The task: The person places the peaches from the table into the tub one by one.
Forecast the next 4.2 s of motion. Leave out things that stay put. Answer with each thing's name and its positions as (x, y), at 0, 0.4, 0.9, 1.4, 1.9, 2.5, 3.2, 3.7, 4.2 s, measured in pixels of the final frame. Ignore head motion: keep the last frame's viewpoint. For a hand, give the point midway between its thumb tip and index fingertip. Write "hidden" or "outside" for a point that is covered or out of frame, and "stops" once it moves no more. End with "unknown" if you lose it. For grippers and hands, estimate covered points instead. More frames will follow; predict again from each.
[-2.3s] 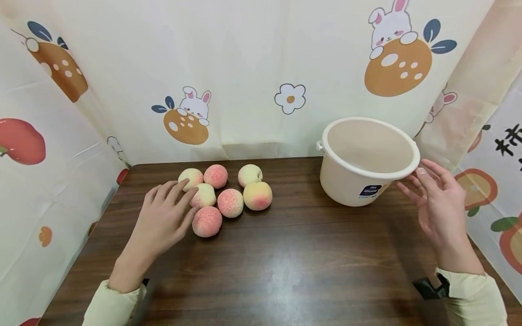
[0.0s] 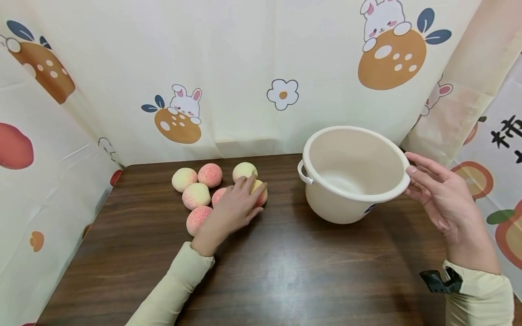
cream plastic tub: (354, 175) (350, 180) (344, 190) (337, 195) (333, 198) (333, 198) (328, 200) stops
yellow peach with red blush: (254, 193) (256, 193) (256, 192) (256, 193) (256, 193) (252, 187) (252, 173) (261, 162) (282, 157)
left hand: (264, 197) (266, 198) (264, 198) (264, 197) (263, 198) (260, 193) (257, 180) (268, 168) (289, 165)
right hand: (410, 162) (406, 165) (399, 170) (391, 177) (386, 178) (381, 176) (376, 177) stops

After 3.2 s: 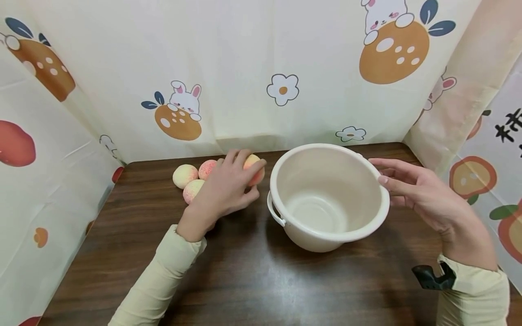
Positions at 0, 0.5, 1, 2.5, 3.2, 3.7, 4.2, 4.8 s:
yellow peach with red blush: (251, 169) (261, 159) (281, 153) (308, 198) (302, 208) stops
left hand: (257, 176) (268, 164) (288, 161) (314, 206) (307, 214) (314, 206) (319, 187) (300, 167)

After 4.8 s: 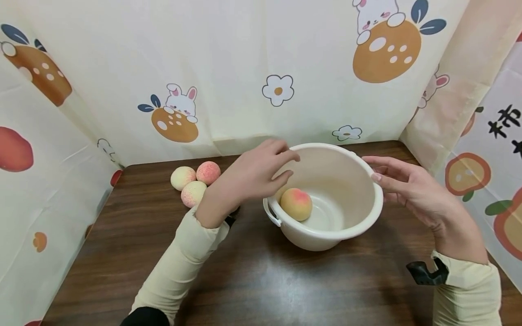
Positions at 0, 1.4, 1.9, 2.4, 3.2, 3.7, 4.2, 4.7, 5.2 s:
pink and cream speckled peach: (228, 199) (228, 199) (228, 199) (229, 198) (230, 195) (233, 188) (234, 178) (241, 167) (264, 161)
left hand: (295, 167) (239, 182) (237, 191) (238, 197) (240, 194) (242, 189) (245, 179) (253, 169) (279, 165)

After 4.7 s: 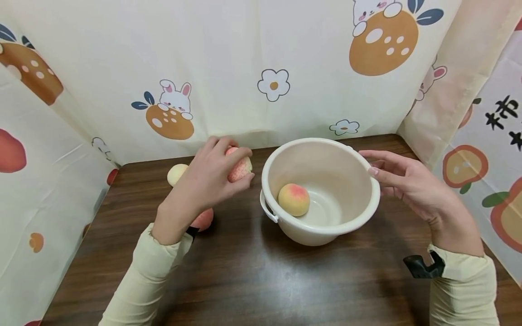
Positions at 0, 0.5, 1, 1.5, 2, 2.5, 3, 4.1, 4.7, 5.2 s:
pink and cream speckled peach: (237, 165) (259, 159) (289, 166) (318, 183) (322, 205) (319, 215) (312, 216) (308, 221) stops
left hand: (248, 166) (275, 161) (304, 170) (332, 189) (335, 213) (330, 223) (321, 224) (326, 206) (314, 188) (285, 191)

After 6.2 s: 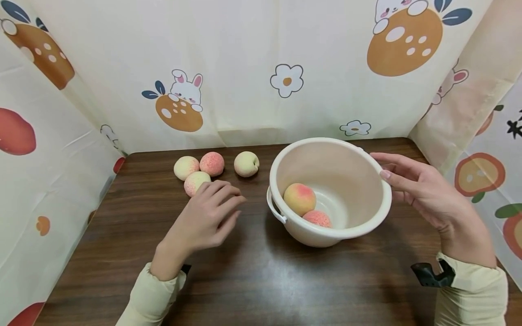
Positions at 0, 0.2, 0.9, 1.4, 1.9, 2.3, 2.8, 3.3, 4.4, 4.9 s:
pink speckled peach: (203, 210) (203, 210) (203, 210) (204, 210) (204, 212) (205, 212) (206, 213) (209, 214) (229, 200) (245, 184)
left hand: (240, 207) (231, 203) (215, 198) (212, 205) (216, 213) (217, 214) (217, 217) (220, 218) (240, 205) (256, 190)

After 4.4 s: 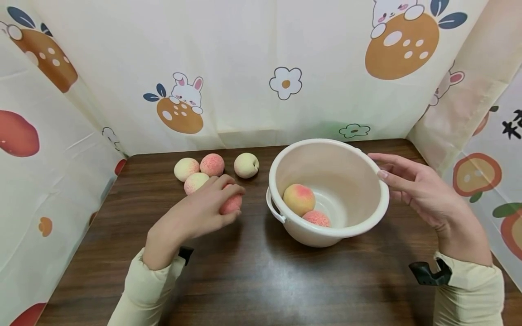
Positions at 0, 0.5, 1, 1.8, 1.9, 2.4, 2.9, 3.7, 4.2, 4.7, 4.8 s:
pink speckled peach: (228, 200) (244, 184) (262, 159) (326, 148) (335, 151) (345, 172) (337, 186) (325, 199) stops
left hand: (239, 206) (256, 190) (275, 165) (346, 157) (354, 162) (360, 183) (350, 199) (338, 211) (339, 205) (340, 200) (340, 200)

